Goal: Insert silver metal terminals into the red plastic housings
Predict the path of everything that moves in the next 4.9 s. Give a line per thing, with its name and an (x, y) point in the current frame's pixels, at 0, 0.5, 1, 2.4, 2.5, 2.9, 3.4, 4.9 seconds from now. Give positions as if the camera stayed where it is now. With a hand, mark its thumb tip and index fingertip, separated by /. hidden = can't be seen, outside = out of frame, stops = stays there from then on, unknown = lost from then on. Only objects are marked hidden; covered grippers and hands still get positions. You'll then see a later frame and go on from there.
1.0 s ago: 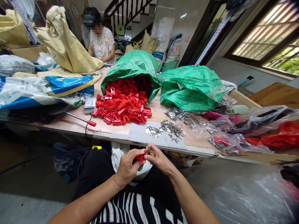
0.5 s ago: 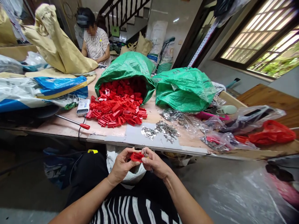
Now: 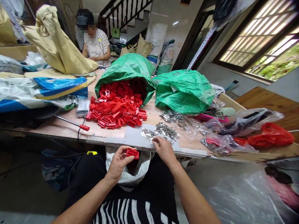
red plastic housing: (132, 153) (131, 154) (131, 152) (130, 148) (131, 148) (132, 147) (130, 140) (130, 142)
silver metal terminal: hidden hidden (148, 136) (137, 146) (136, 147) hidden hidden hidden
left hand: (134, 156)/(131, 149) (134, 155)/(130, 149) (133, 154)/(130, 148) (133, 151)/(131, 142) (132, 151)/(131, 141) (136, 150)/(134, 141) (133, 143)/(134, 135) (134, 146)/(134, 139)
right hand: (153, 142)/(152, 142) (149, 138)/(149, 138) (150, 138)/(149, 138) (137, 145)/(139, 147) (136, 147)/(138, 147) (136, 148)/(137, 146) (139, 145)/(136, 141) (142, 146)/(138, 143)

